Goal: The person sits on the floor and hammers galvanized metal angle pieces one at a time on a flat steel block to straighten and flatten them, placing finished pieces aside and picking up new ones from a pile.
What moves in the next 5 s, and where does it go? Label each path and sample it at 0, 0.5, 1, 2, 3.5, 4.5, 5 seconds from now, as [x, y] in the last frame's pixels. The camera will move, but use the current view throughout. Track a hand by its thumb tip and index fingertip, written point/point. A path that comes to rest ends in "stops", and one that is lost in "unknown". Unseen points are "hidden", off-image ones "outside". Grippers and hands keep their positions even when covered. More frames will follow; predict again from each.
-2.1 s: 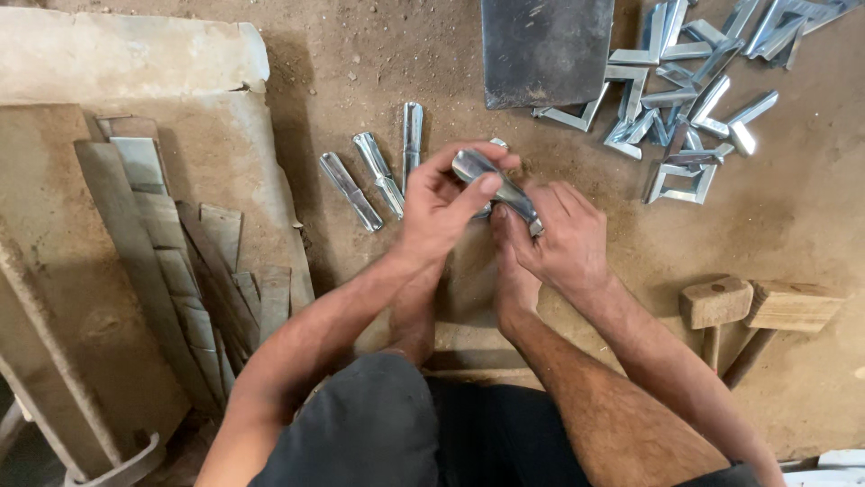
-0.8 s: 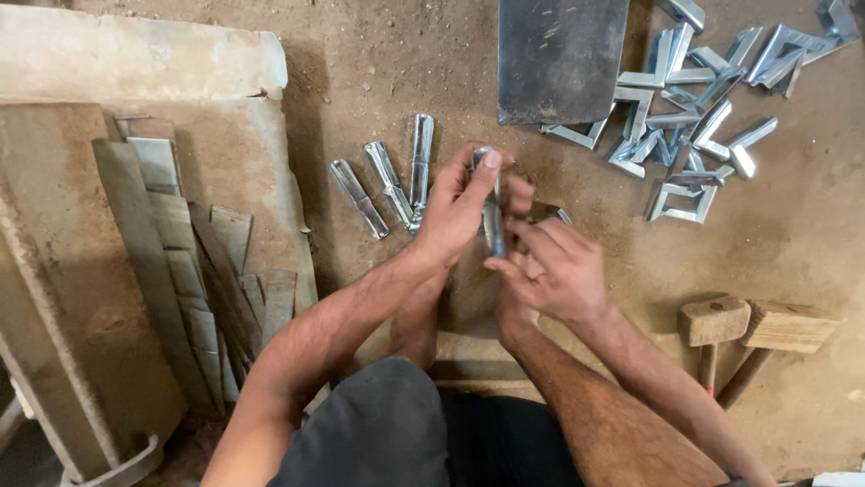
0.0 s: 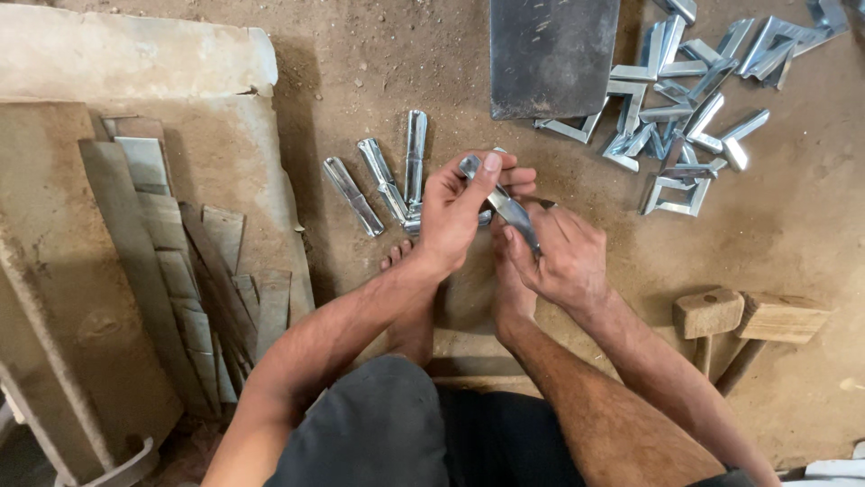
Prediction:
steel hammer with wooden handle: [545, 206] [545, 206] [545, 206] [583, 269] [536, 152] [654, 166] [663, 173]
galvanized metal angle piece: [503, 203] [498, 214] [521, 228] [501, 117] [495, 82] [539, 20] [533, 139]
left hand: [495, 163]/[512, 162] [508, 183]/[512, 182] [533, 222]/[535, 180] [493, 139]/[484, 65] [502, 131]/[489, 44] [545, 61]/outside [541, 174]/[558, 90]
right hand: [508, 229]/[523, 209] [506, 240]/[518, 239] [511, 240]/[514, 226] [587, 305]/[601, 289] [570, 208]/[580, 179] [634, 234]/[681, 192] [675, 255]/[708, 198]

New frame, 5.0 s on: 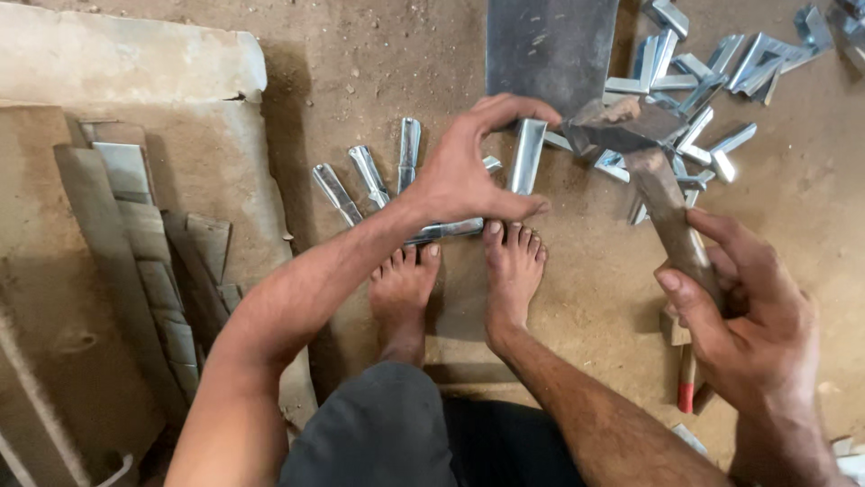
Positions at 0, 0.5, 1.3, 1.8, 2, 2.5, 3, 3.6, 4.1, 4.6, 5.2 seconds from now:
steel hammer with wooden handle: [658, 193] [640, 169] [604, 97] [600, 93] [571, 151] [638, 167] [631, 130] [593, 91] [633, 138] [548, 154] [587, 188]
galvanized metal angle piece: [528, 154] [528, 147] [531, 74] [530, 72] [534, 70] [536, 72] [531, 74] [528, 78] [474, 119] [484, 117] [476, 138]
left hand: [536, 190]/[554, 107] [536, 187]/[534, 99] [519, 152]/outside [511, 150]/outside [500, 153]/outside [574, 85]/outside [523, 150]/[522, 0] [510, 144]/outside [505, 167]/[490, 118] [508, 136]/[485, 59] [503, 171]/[501, 144]
right hand: [668, 274]/[701, 218] [659, 250]/[688, 193] [611, 174]/[636, 126] [611, 183]/[639, 140] [595, 203]/[618, 173] [633, 222]/[665, 194] [631, 180]/[659, 160] [609, 175]/[629, 126] [634, 208]/[661, 165] [576, 217]/[575, 178] [604, 245]/[624, 214]

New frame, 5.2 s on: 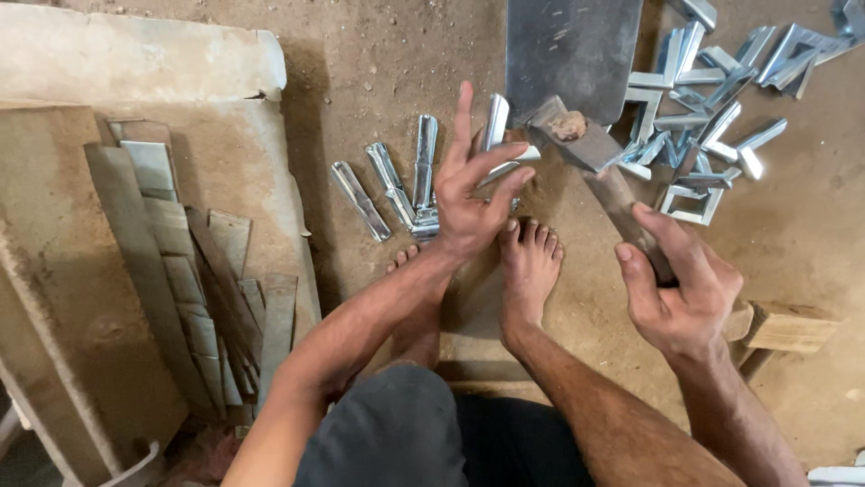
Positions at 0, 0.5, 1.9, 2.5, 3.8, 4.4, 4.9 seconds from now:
steel hammer with wooden handle: [608, 187] [562, 192] [545, 251] hidden [580, 190] [556, 165] [637, 160]
galvanized metal angle piece: [496, 135] [500, 114] [679, 103] stops
galvanized metal angle piece: [426, 160] [426, 160] [477, 179] [528, 220] [514, 113] [512, 91] [502, 111]
left hand: [522, 169]/[521, 142] [506, 140]/[503, 75] [479, 171]/[470, 148] [545, 196]/[549, 179] [519, 142]/[500, 50] [520, 147]/[506, 50] [526, 140]/[514, 37]
right hand: [625, 244]/[647, 214] [601, 250]/[616, 219] [510, 255]/[536, 198] [527, 235]/[539, 230] [596, 250]/[622, 224] [586, 217]/[601, 187] [632, 220]/[663, 187]

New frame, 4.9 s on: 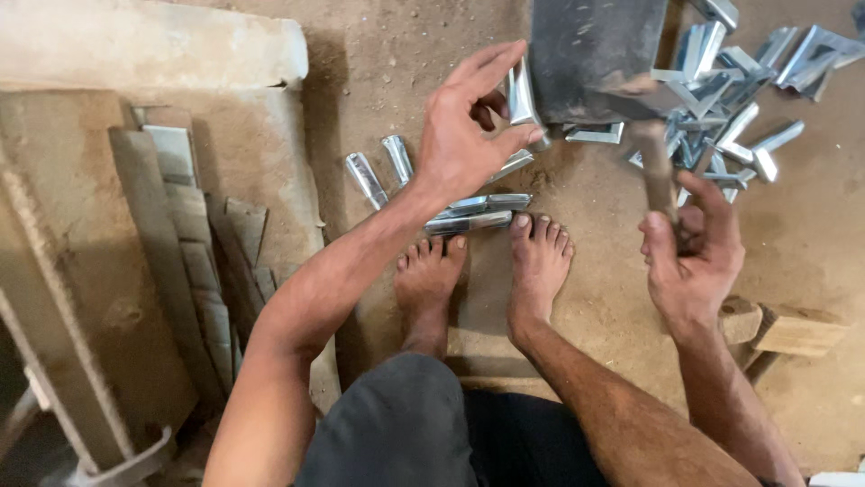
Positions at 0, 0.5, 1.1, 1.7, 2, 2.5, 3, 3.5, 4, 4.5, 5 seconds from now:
steel hammer with wooden handle: [654, 156] [682, 165] [706, 169] [644, 94] [639, 94] [663, 129] [700, 169] [669, 145] [631, 149] [654, 85] [662, 75]
galvanized metal angle piece: [523, 103] [590, 33] [546, 87] [569, 69] [568, 71] [568, 65] [576, 56] [568, 57] stops
left hand: [545, 132]/[538, 29] [597, 100]/outside [559, 159]/[556, 53] [546, 144]/outside [549, 147]/outside [548, 147]/outside [595, 125]/outside [551, 150]/outside [540, 144]/outside [541, 141]/outside [542, 143]/outside
right hand: [647, 216]/[680, 183] [673, 237]/[718, 196] [704, 244]/[748, 192] [665, 173]/[700, 126] [656, 174]/[683, 139] [664, 187]/[692, 167] [700, 219]/[735, 202] [669, 200]/[708, 186] [632, 199]/[659, 182] [659, 160]/[692, 111] [664, 161]/[694, 113]

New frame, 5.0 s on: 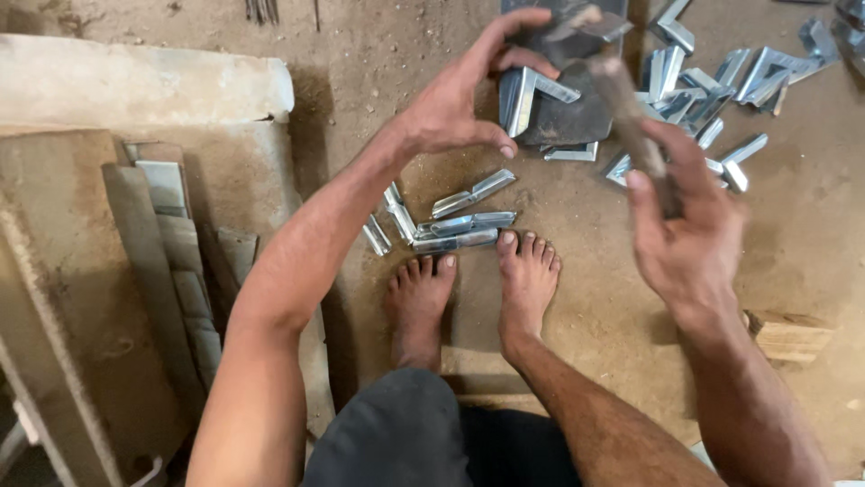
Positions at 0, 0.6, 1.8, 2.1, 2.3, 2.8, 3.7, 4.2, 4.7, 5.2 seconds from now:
steel hammer with wooden handle: [622, 101] [562, 194] [562, 171] [590, 192] [607, 271] [571, 257] [574, 232] [574, 232] [574, 232] [597, 273]
galvanized metal angle piece: [531, 88] [500, 111] [499, 132] [491, 127] [510, 113] [655, 149] stops
galvanized metal angle piece: [473, 193] [473, 193] [473, 193] [473, 193] [473, 193] [478, 191] [532, 226] [516, 232] [538, 258] [511, 146]
left hand: [516, 166]/[532, 24] [518, 145]/[491, 84] [521, 152]/[512, 78] [498, 139]/[465, 72] [503, 148]/[483, 74] [464, 210]/[460, 198] [544, 206]/[544, 190] [536, 201]/[536, 194] [528, 285]/[550, 214] [517, 166]/[495, 78]
right hand: [631, 180]/[654, 135] [592, 245]/[605, 210] [590, 232]/[597, 201] [613, 255]/[630, 225] [612, 300]/[633, 286] [549, 264]/[559, 238] [524, 253]/[537, 248] [513, 259]/[526, 251] [545, 270]/[522, 263] [599, 312]/[615, 294]

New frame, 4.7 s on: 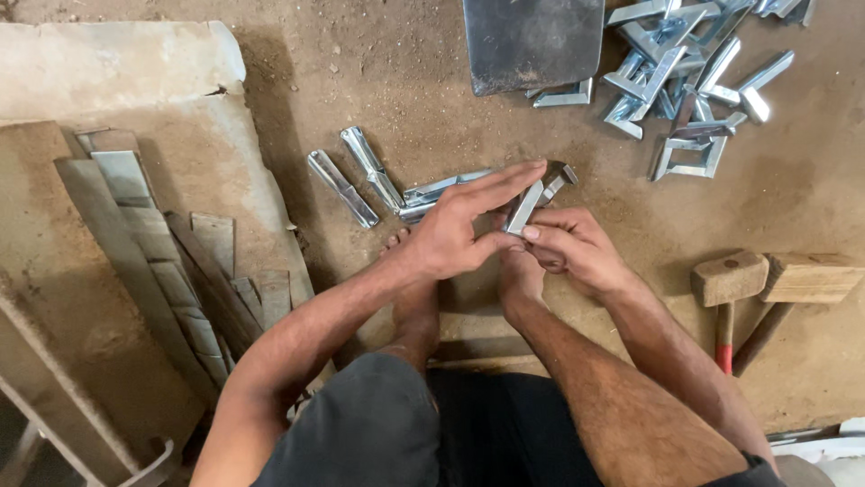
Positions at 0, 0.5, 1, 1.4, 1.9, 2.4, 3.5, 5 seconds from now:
steel hammer with wooden handle: [558, 184] [594, 225] [526, 125] [522, 142] [528, 124] [667, 122] [639, 106] [582, 34]
galvanized metal angle piece: [524, 214] [485, 90] [480, 67] [480, 54] [480, 64] outside [520, 103] [515, 31]
left hand: [517, 244]/[533, 164] [498, 113]/[462, 10] [489, 110]/[472, 3] [494, 104]/outside [484, 105]/[475, 1] [544, 32]/outside [532, 148]/[536, 67] [521, 115]/outside
right hand: [536, 226]/[514, 221] [602, 266]/[619, 246] [563, 180]/[577, 143] [567, 187]/[577, 150] [575, 181]/[581, 151] [649, 201]/[700, 155] [665, 201]/[697, 135] [615, 127]/[634, 69]

